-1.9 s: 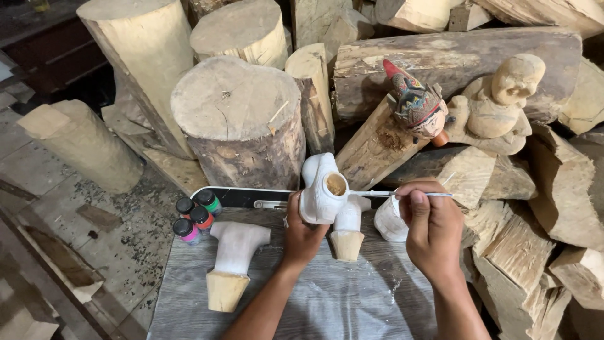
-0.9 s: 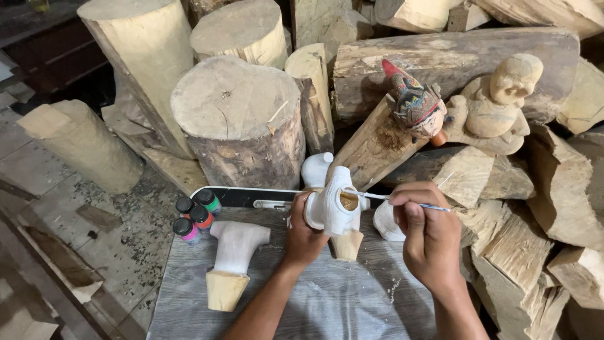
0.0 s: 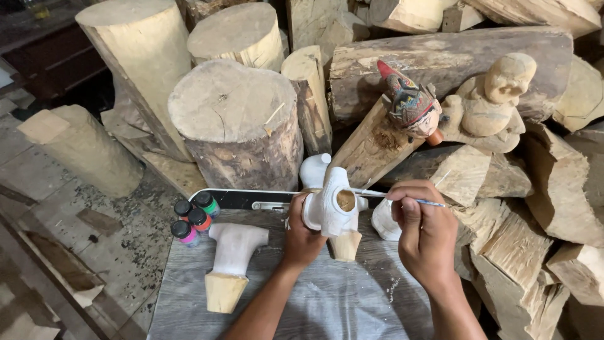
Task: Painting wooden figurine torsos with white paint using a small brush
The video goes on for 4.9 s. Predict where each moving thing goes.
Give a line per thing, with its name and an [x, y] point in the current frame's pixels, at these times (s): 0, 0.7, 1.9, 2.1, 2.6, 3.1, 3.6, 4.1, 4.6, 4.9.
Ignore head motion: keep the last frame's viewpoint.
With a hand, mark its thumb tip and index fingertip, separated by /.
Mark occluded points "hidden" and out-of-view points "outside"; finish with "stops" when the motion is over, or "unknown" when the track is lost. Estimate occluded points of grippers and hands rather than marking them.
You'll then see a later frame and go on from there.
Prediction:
small thin paintbrush: [394, 196] [391, 200] [397, 194] [404, 194] [395, 203] [390, 207] [400, 203] [409, 199] [385, 214] [382, 213]
right hand: [411, 195]/[391, 199] [408, 199]/[387, 203] [417, 190]/[393, 199] [429, 188]/[400, 197] [412, 198]/[392, 205] [408, 203]/[392, 213] [418, 197]/[400, 205] [430, 199]/[410, 202] [393, 214]/[377, 213] [389, 214]/[375, 213]

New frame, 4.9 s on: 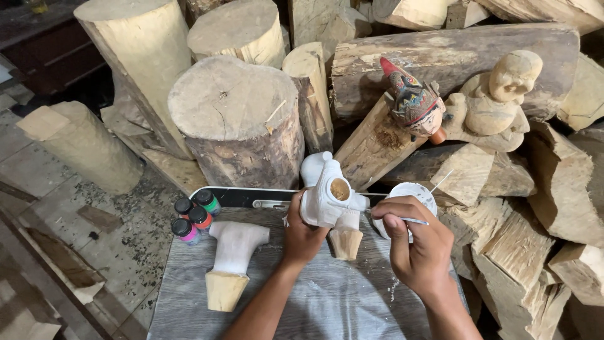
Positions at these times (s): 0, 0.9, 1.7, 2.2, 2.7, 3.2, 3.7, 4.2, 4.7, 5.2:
small white-painted wooden torso: [327, 196] [326, 195] [325, 191] [321, 192] [317, 193] [318, 187] [312, 184] [308, 182] [312, 181] [319, 182]
small thin paintbrush: [385, 214] [390, 212] [385, 225] [439, 185] [420, 194] [419, 191] [434, 186] [438, 188] [420, 182] [340, 199]
left hand: [334, 216]/[313, 192] [332, 215]/[313, 192] [327, 217]/[310, 193] [327, 219]/[309, 198] [325, 219]/[307, 193] [330, 213]/[300, 203] [325, 211]/[299, 194] [320, 208]/[299, 195] [322, 208]/[299, 195] [327, 210]/[301, 194]
right hand: [392, 215]/[377, 214] [402, 211]/[383, 211] [388, 224]/[373, 226] [457, 183]/[438, 185] [408, 197]/[417, 204] [401, 197]/[414, 202] [436, 175]/[436, 185] [443, 182]/[438, 188] [430, 179]/[425, 178] [353, 223]/[346, 208]

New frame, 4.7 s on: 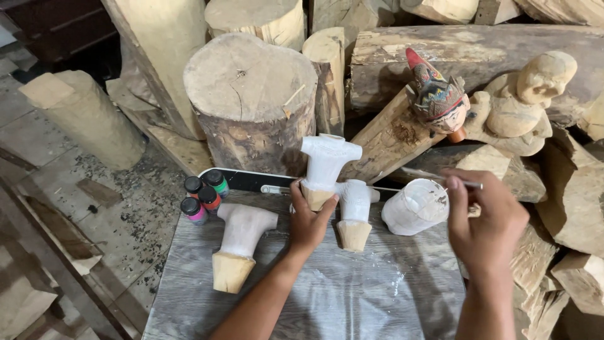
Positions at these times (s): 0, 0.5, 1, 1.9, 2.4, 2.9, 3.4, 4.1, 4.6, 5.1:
small thin paintbrush: [442, 178] [362, 188] [363, 184] [364, 188] [355, 196] [360, 184] [357, 183] [357, 196] [364, 173] [363, 183]
right hand: [454, 176]/[447, 174] [373, 213]/[367, 198] [374, 209]/[368, 191] [376, 202]/[363, 191] [364, 205]/[354, 201] [370, 197]/[361, 191] [366, 200]/[356, 192] [363, 201]/[354, 197] [375, 189]/[365, 177] [373, 195]/[364, 187]

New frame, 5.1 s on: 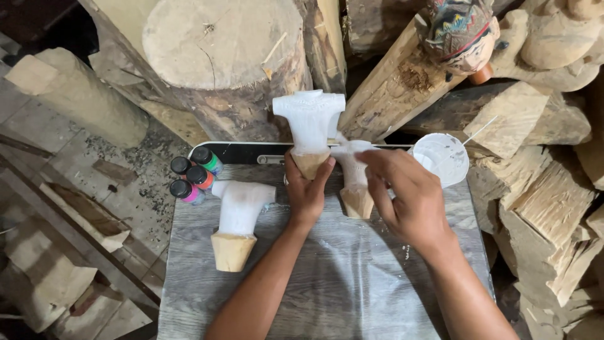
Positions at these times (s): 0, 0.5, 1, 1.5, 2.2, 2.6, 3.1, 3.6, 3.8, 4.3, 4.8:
small white-painted wooden torso: [310, 131] [310, 131] [313, 130] [313, 130] [302, 131] [285, 129] [313, 199] [317, 210] [321, 212] [310, 211] [310, 211]
large white-painted wooden torso: [238, 222] [238, 222] [238, 222] [238, 222] [238, 222] [238, 222] [238, 222] [238, 222] [238, 222] [240, 222] [195, 231]
small thin paintbrush: [357, 154] [353, 166] [354, 156] [345, 166] [482, 123] [508, 123] [521, 130] [519, 138] [500, 142] [459, 149] [490, 137]
left hand: [333, 161]/[309, 145] [333, 160]/[310, 148] [335, 162]/[307, 145] [328, 164]/[303, 145] [321, 164]/[292, 146] [305, 162]/[279, 152] [323, 221]/[287, 212] [321, 236]/[310, 214] [337, 235]/[315, 216] [263, 258]/[217, 254] [238, 265]/[201, 251]
right hand: [369, 167]/[358, 158] [364, 172]/[353, 166] [366, 169]/[356, 160] [359, 178]/[350, 174] [505, 121]/[484, 119] [533, 117]/[508, 119] [544, 127]/[517, 125] [533, 129]/[515, 132] [493, 142]/[499, 158] [448, 158]/[457, 165] [484, 129]/[508, 162]

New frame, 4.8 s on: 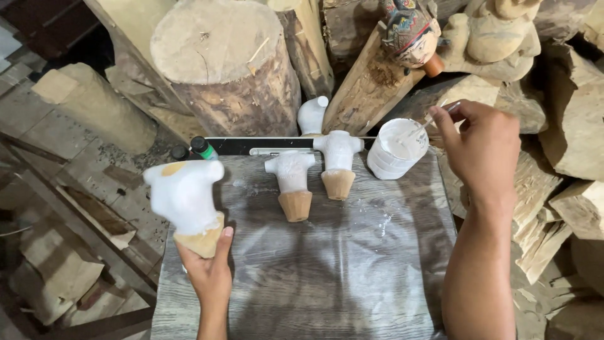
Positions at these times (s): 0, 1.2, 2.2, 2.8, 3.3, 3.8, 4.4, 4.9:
large white-painted wooden torso: [190, 205] [309, 139] [339, 153] [328, 151] [310, 135] [311, 144] stops
small thin paintbrush: [437, 115] [305, 121] [298, 134] [294, 128] [365, 99] [401, 121] [402, 135] [392, 137]
left hand: [226, 232]/[195, 222] [312, 182]/[284, 149] [347, 202]/[312, 167] [338, 194]/[309, 166] [327, 180]/[303, 156] [327, 185]/[306, 164] [331, 186]/[309, 168] [331, 186]/[311, 165]
right hand: [432, 109]/[453, 137] [424, 133]/[401, 127] [437, 147]/[410, 148] [409, 143]/[390, 140] [432, 116]/[412, 109] [429, 147]/[415, 136] [417, 166]/[408, 160] [418, 167]/[418, 159]

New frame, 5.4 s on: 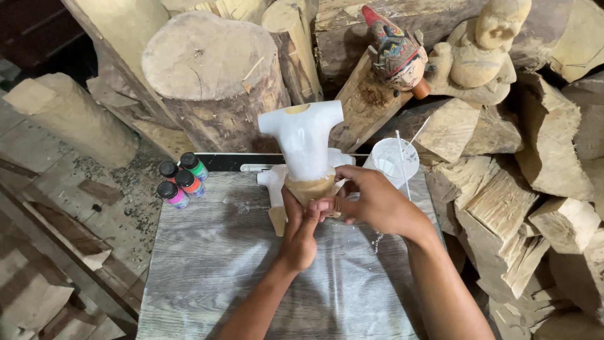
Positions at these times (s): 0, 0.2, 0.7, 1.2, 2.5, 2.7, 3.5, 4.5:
small white-painted wooden torso: [275, 194] [275, 194] [285, 195] [278, 182] [228, 170] stops
large white-painted wooden torso: [306, 151] [316, 149] [328, 144] [339, 132] [353, 122] [351, 123] [354, 122] [323, 144]
left hand: [317, 201]/[304, 168] [314, 201]/[301, 161] [307, 223]/[267, 227] [288, 213]/[269, 216] [250, 192]/[215, 178] [250, 193]/[217, 180] [252, 198]/[211, 181] [321, 184]/[315, 158]
right hand: [318, 205]/[322, 189] [315, 203]/[315, 179] [331, 185]/[329, 173] [339, 180]/[336, 164] [347, 174]/[345, 159] [347, 174]/[345, 158] [348, 169]/[347, 155] [328, 186]/[324, 166]

